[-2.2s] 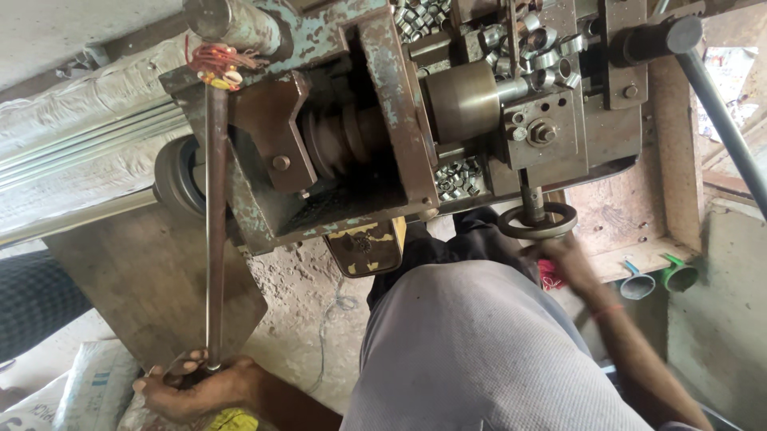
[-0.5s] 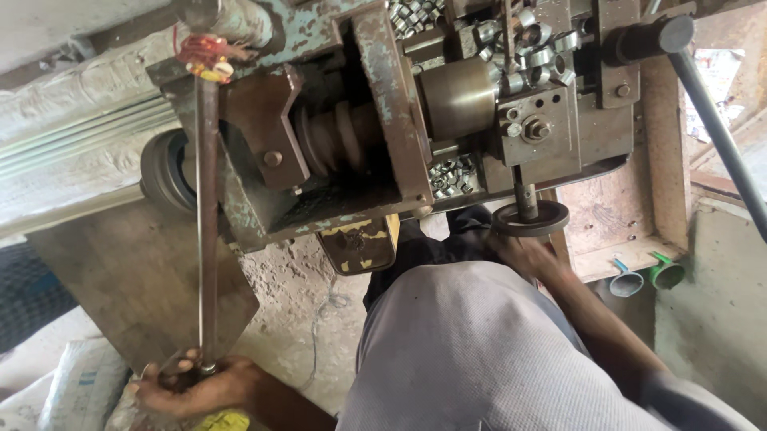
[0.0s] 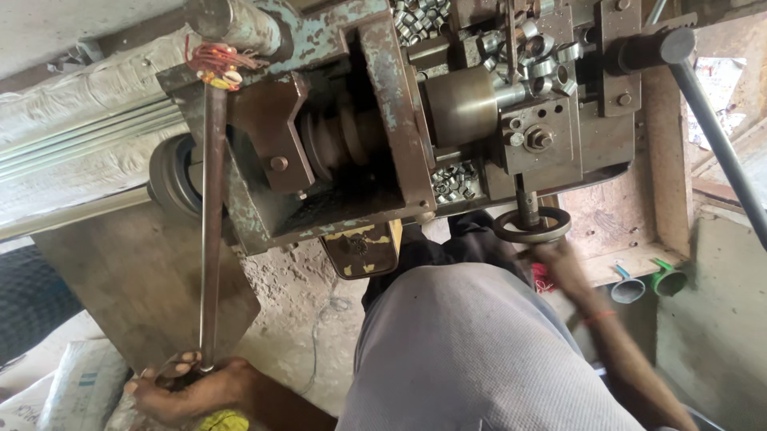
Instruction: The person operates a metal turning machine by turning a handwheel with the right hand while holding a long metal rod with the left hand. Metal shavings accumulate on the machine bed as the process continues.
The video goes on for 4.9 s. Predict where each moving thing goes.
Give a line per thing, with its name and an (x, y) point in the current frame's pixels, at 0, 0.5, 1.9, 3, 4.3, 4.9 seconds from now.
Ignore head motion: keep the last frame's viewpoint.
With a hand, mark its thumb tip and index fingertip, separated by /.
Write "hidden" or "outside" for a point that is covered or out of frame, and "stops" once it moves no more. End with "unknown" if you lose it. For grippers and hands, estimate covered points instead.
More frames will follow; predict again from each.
left hand: (131, 390)/(157, 367) (135, 390)/(155, 369) (199, 362)/(155, 384) (162, 378)/(145, 370) (123, 390)/(152, 366) (134, 392)/(154, 368)
right hand: (532, 241)/(526, 229) (581, 221)/(548, 224) (523, 228)/(514, 212) (587, 210)/(554, 240) (498, 246)/(507, 250) (578, 219)/(549, 223)

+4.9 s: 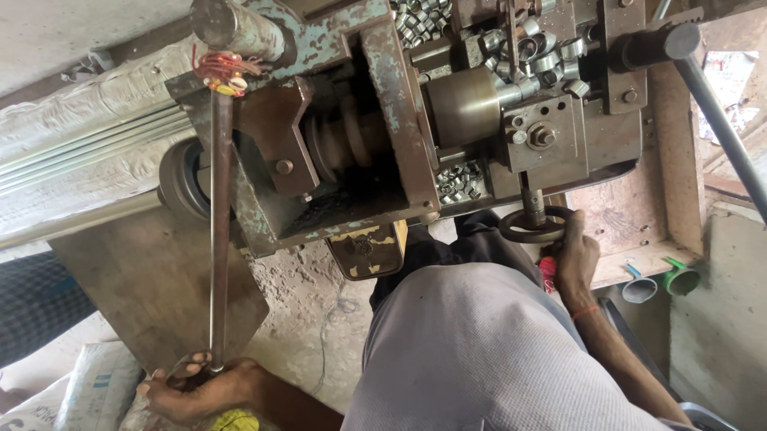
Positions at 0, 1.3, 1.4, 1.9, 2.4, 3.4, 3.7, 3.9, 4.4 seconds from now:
left hand: (144, 392)/(163, 368) (154, 395)/(175, 374) (150, 398)/(157, 372) (136, 390)/(161, 368) (143, 389)/(167, 368) (159, 391)/(155, 369) (140, 393)/(164, 367) stops
right hand: (582, 218)/(553, 222) (519, 226)/(517, 216) (527, 223)/(523, 206) (515, 234)/(514, 234) (592, 207)/(556, 229) (514, 232)/(520, 224) (527, 241)/(522, 238) (545, 232)/(536, 229) (590, 216)/(555, 223)

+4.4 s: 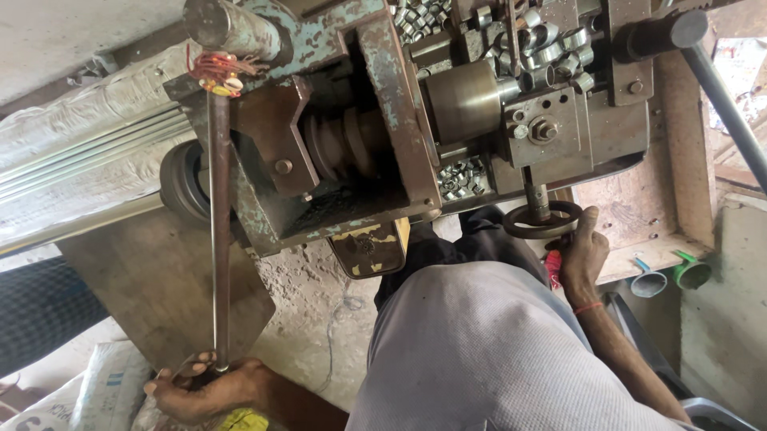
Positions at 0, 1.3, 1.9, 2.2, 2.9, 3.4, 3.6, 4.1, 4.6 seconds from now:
long steel lever rod: (221, 230) (228, 229) (219, 229) (222, 228) (228, 225) (423, 122) (482, 114) (568, 104) (594, 93)
round metal handwheel: (543, 219) (540, 218) (541, 219) (542, 219) (544, 224) (623, 326) (628, 346) (604, 324) (602, 304)
left hand: (145, 391)/(173, 365) (163, 391)/(184, 371) (142, 389)/(170, 369) (151, 386)/(174, 364) (157, 382)/(171, 363) (271, 205)/(277, 202) (331, 178)/(337, 180) (471, 208)/(467, 168) (503, 202)/(500, 172)
right hand: (597, 211)/(561, 218) (527, 226)/(516, 223) (528, 231)/(523, 221) (587, 213)/(558, 218) (544, 231)/(537, 251) (602, 314)/(601, 302) (595, 318)/(594, 308) (596, 312)/(595, 312) (588, 294)/(586, 301)

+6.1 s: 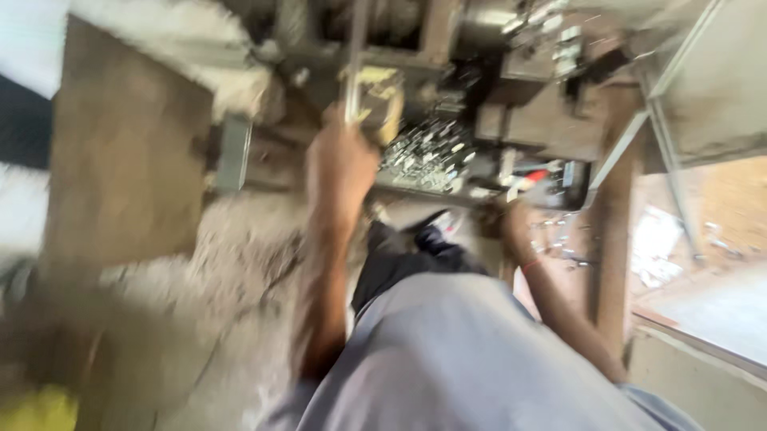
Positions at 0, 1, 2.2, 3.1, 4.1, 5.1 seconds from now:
long steel lever rod: (356, 60) (218, 194) (212, 189) (230, 187) stops
round metal handwheel: (503, 194) (433, 269) stops
bunch of shiny metal rings: (551, 30) (551, 30) (435, 77) (426, 74) (416, 82) (415, 86)
left hand: (358, 136)/(342, 109) (266, 317)/(258, 294) (281, 300)/(268, 281) (286, 303)/(278, 278) stops
right hand: (500, 197)/(490, 213) (466, 175)/(473, 84) (462, 100)/(434, 34) (438, 92)/(444, 42) (428, 94)/(426, 63) (432, 98)/(430, 65)

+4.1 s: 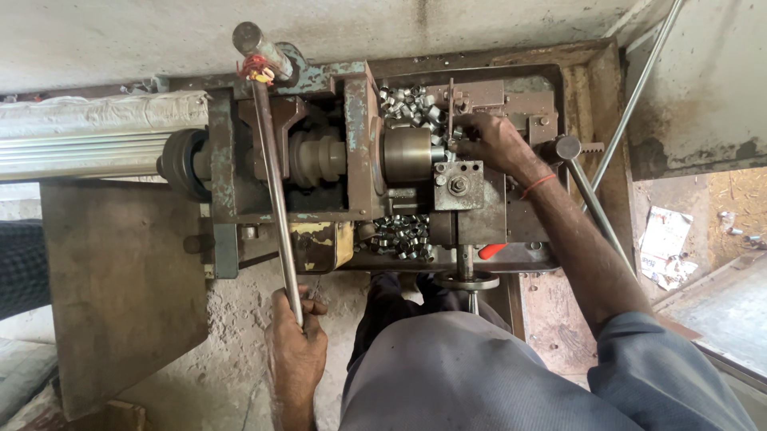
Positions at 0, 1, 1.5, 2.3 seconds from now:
bunch of shiny metal rings: (451, 132) (449, 134) (444, 134) (437, 121)
right hand: (456, 147)/(456, 122) (459, 150)/(459, 123) (449, 141)/(457, 117) (447, 135)/(436, 133)

